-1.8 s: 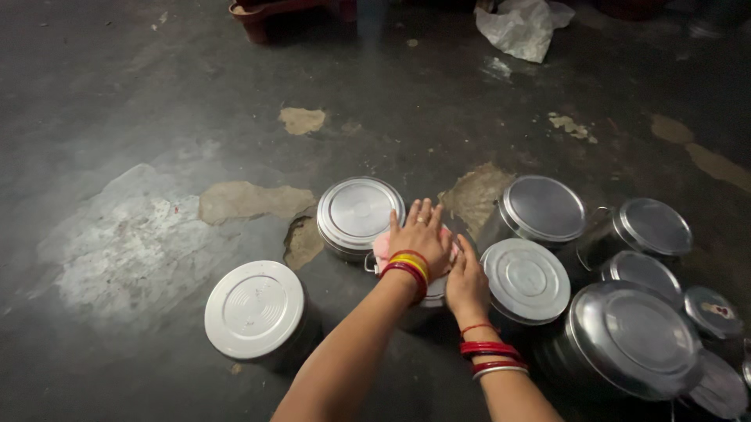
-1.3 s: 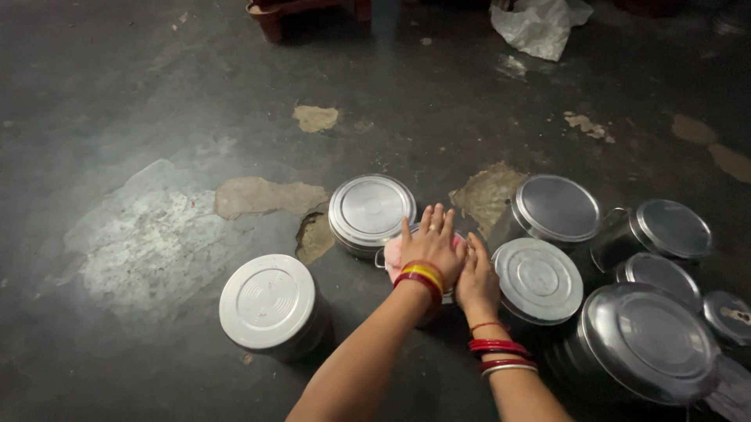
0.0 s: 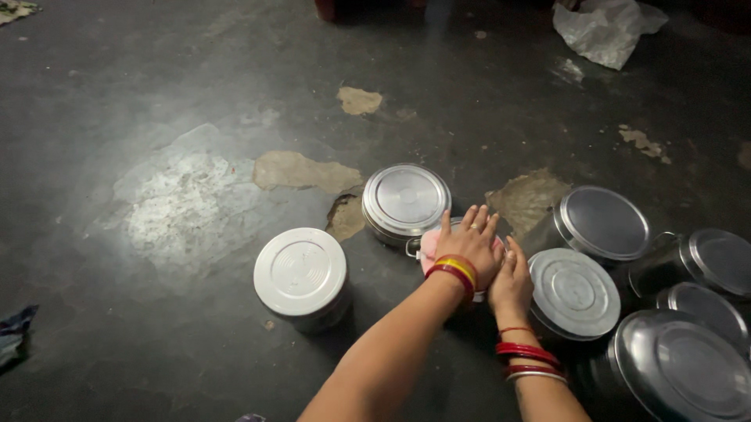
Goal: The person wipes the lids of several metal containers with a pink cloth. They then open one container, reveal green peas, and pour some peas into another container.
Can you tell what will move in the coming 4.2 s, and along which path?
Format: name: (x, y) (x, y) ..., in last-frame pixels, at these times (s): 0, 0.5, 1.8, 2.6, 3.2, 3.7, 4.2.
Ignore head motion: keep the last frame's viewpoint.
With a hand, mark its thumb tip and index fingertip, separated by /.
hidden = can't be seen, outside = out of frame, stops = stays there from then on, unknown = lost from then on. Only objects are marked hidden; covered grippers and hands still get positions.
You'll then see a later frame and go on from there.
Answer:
left hand: (500, 246)/(494, 213) (488, 247)/(479, 217) (502, 249)/(494, 220) (501, 238)/(494, 209) (506, 241)/(498, 211) (500, 251)/(490, 219) (481, 223)/(469, 202)

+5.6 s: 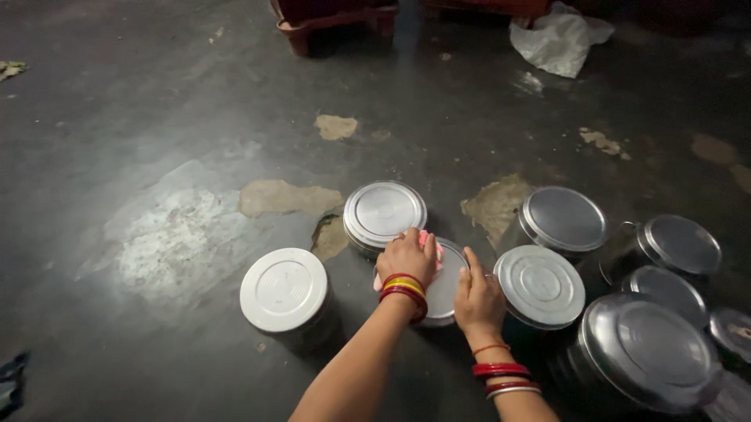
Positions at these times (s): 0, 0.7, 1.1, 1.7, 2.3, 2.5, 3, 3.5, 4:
pink cloth: (429, 246) (422, 292) (440, 297) (427, 288) (388, 260) (386, 258) (389, 262) (430, 233) (437, 245)
tall steel canister with wire handle: (439, 288) (442, 323) (435, 325) (436, 310) (422, 290) (421, 289) (428, 291) (457, 239) (462, 243)
left hand: (430, 236)/(418, 241) (418, 279)/(401, 265) (437, 276)/(446, 271) (440, 289)/(429, 270) (402, 255)/(392, 245) (397, 255)/(388, 247) (400, 253)/(391, 259) (429, 212)/(421, 210) (433, 220)/(425, 217)
right hand: (464, 269)/(467, 248) (482, 285)/(482, 275) (475, 287)/(475, 275) (462, 270)/(468, 262) (434, 264)/(458, 250) (431, 267)/(462, 254) (437, 284)/(444, 285) (467, 236)/(491, 232) (471, 247)/(503, 243)

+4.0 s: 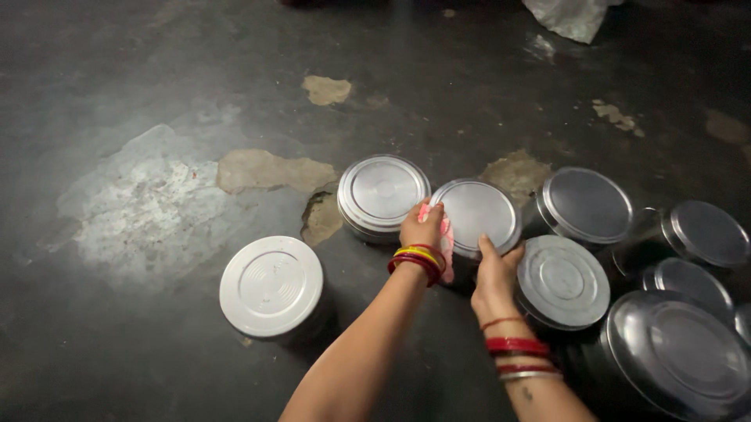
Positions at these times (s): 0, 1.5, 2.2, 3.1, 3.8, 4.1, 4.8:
pink cloth: (441, 231) (364, 320) (376, 251) (369, 249) (359, 258) (409, 250) (405, 250)
tall steel canister with wire handle: (469, 230) (491, 215) stops
short wide steel container: (383, 198) (379, 262) (387, 297) stops
left hand: (439, 203)/(429, 198) (413, 295)/(408, 291) (401, 285)/(397, 255) (391, 266)/(380, 242) (383, 280)/(370, 255) (428, 278)/(421, 252) (426, 278)/(419, 252)
right hand: (481, 236)/(515, 230) (424, 270)/(440, 244) (420, 304)/(437, 266) (415, 343)/(443, 266) (414, 344)/(444, 266) (419, 339)/(443, 267) (417, 337)/(443, 266)

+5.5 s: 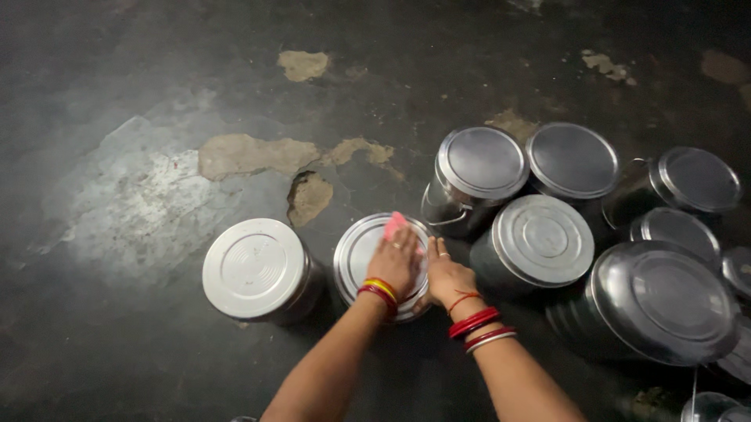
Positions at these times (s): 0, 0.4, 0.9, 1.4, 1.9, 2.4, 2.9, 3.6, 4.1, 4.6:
pink cloth: (399, 226) (355, 234) (407, 255) (393, 273) (392, 232) (466, 223) (509, 216) (478, 225) (471, 238) (498, 246)
short wide steel container: (383, 267) (383, 267) (383, 267) (387, 260) (380, 221) (383, 209) stops
dull aluminium canister: (526, 257) (526, 257) (526, 257) (526, 257) (526, 257) (526, 257) (535, 252) (490, 278) stops
dull aluminium lid with rings: (543, 239) (543, 239) (543, 239) (543, 239) (543, 239) (543, 239) (538, 233) (497, 257) stops
left hand: (419, 256)/(412, 231) (380, 255)/(367, 233) (426, 286)/(423, 260) (395, 315)/(407, 285) (396, 260)/(407, 235) (468, 226)/(470, 198) (509, 229)/(517, 200) (493, 238)/(478, 204) (474, 266)/(471, 228) (509, 287)/(526, 246)
right hand: (422, 304)/(436, 237) (418, 314)/(436, 236) (422, 296)/(435, 238) (414, 305)/(443, 242) (418, 281)/(443, 240) (479, 227)/(479, 216) (537, 215)/(577, 190) (517, 236)/(530, 223) (523, 234)/(528, 224) (534, 237)/(538, 224)

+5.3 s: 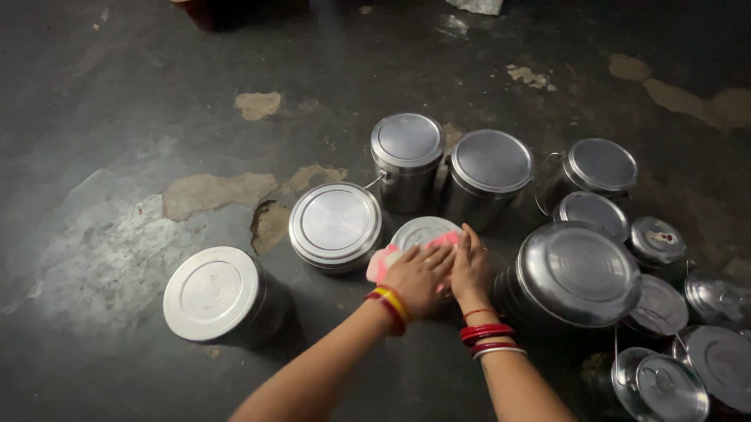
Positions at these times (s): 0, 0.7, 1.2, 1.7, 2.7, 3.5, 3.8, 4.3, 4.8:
pink cloth: (405, 256) (404, 262) (403, 246) (408, 236) (421, 232) (396, 279) (379, 261) (394, 240) (393, 252)
dull aluminium canister: (431, 278) (431, 278) (431, 278) (431, 278) (429, 278) (433, 289) (426, 281) (399, 266) (439, 285)
dull aluminium lid with rings: (428, 250) (428, 250) (428, 250) (428, 250) (443, 266) (464, 284) (464, 281) (430, 259) (478, 281)
left hand: (445, 287)/(453, 249) (445, 298)/(454, 263) (458, 266)/(469, 229) (411, 249)/(411, 228) (425, 234)/(420, 219) (392, 263)/(401, 275) (371, 251)/(377, 247) (400, 243)/(401, 224) (391, 247)/(396, 247)
right hand: (465, 231)/(464, 223) (472, 233)/(466, 225) (479, 234)/(460, 229) (467, 236)/(462, 228) (456, 243)/(469, 225) (470, 251)/(478, 241) (477, 237)/(473, 231) (426, 225)/(436, 202) (484, 241)/(486, 229)

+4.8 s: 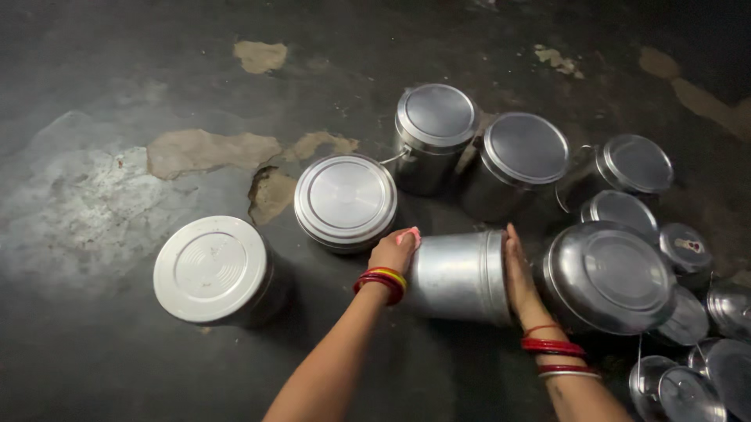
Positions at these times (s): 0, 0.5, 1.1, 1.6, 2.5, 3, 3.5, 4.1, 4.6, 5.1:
pink cloth: (412, 237) (415, 237) (418, 237) (403, 233) (407, 240) (392, 237) (387, 222) (369, 236) (355, 266) (351, 268)
dull aluminium canister: (456, 277) (462, 279) (440, 283) (444, 278) (445, 285) (438, 282) (428, 276) stops
dull aluminium lid with rings: (502, 278) (505, 287) (479, 283) (480, 281) (479, 288) (444, 270) (433, 243) (420, 243) (409, 250) (390, 223)
left hand: (411, 231)/(414, 232) (413, 238)/(410, 228) (417, 234)/(407, 249) (400, 233)/(402, 235) (405, 241)/(408, 238) (407, 235)/(409, 223) (395, 222)/(385, 208) (378, 226)/(373, 219) (341, 199)/(366, 215) (335, 205)/(343, 201)
right hand: (512, 237)/(509, 222) (517, 237)/(502, 226) (491, 233)/(488, 219) (488, 225)/(476, 221) (473, 239)/(468, 231) (437, 221)/(448, 223) (451, 219)/(465, 218) (441, 214)/(448, 199) (404, 238)/(416, 209) (430, 232)/(438, 203)

